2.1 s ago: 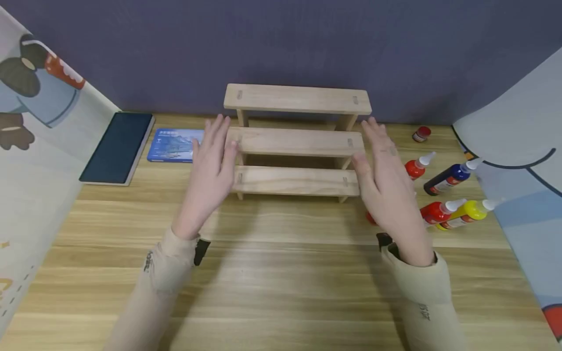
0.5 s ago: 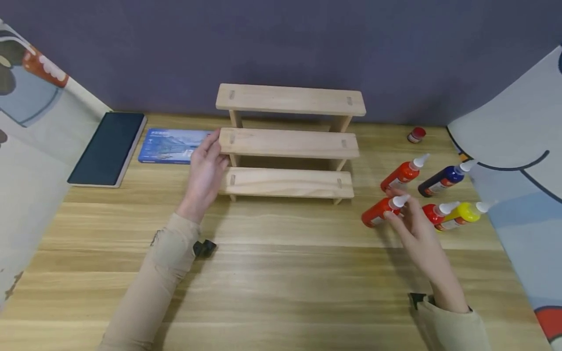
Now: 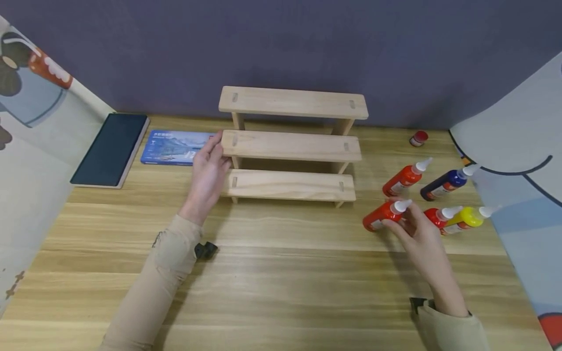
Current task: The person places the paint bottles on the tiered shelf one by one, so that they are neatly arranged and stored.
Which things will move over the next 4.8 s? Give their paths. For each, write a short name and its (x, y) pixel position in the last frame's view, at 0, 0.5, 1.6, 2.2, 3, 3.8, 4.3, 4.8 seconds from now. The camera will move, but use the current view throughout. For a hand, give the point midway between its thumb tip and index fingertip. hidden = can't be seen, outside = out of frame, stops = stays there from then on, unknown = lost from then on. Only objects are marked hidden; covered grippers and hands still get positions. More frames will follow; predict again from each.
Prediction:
red paint bottle with white nozzle: (385, 214) (385, 215) (385, 199) (384, 175) (374, 152) (364, 136) (359, 133) (359, 133)
right hand: (391, 210) (391, 211) (393, 194) (393, 168) (383, 139) (370, 121) (367, 117) (368, 117)

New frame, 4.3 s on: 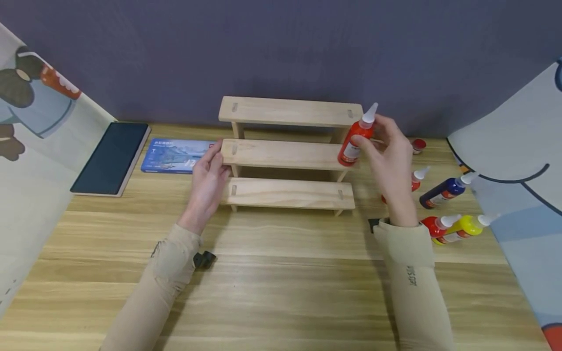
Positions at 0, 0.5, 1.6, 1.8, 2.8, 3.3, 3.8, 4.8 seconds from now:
right hand: (365, 125) (365, 125) (386, 124) (401, 127) (457, 164) (460, 187) (452, 204) (438, 222)

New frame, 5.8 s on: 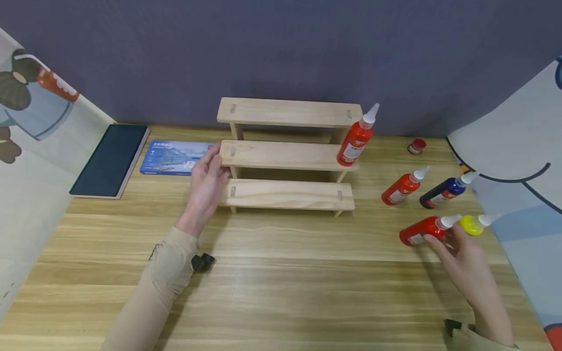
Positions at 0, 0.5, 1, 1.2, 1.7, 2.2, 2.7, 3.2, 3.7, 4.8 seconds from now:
red paint bottle with white nozzle: (425, 230) (425, 230) (425, 230) (425, 230) (425, 230) (425, 231) (421, 226) (415, 219) (406, 211) (381, 196)
right hand: (434, 228) (432, 229) (433, 230) (433, 230) (434, 230) (434, 231) (430, 225) (425, 218) (414, 211) (389, 194)

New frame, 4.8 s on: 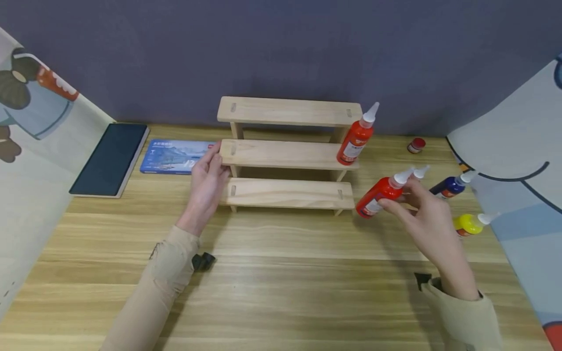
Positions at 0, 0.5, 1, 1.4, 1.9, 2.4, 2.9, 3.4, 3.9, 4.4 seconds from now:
red paint bottle with white nozzle: (381, 195) (371, 189) (361, 184) (349, 179) (338, 172) (327, 165) (314, 155) (305, 145) (300, 141) (297, 139)
right hand: (389, 193) (379, 187) (370, 180) (356, 176) (345, 167) (334, 158) (320, 147) (309, 138) (304, 134) (301, 131)

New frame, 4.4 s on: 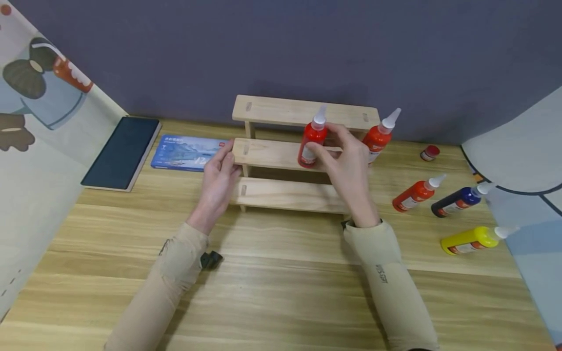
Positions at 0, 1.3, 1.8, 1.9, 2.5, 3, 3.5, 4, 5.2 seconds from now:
right hand: (317, 134) (330, 134) (348, 139) (353, 139) (374, 143) (384, 147) (404, 149) (424, 148) (453, 160)

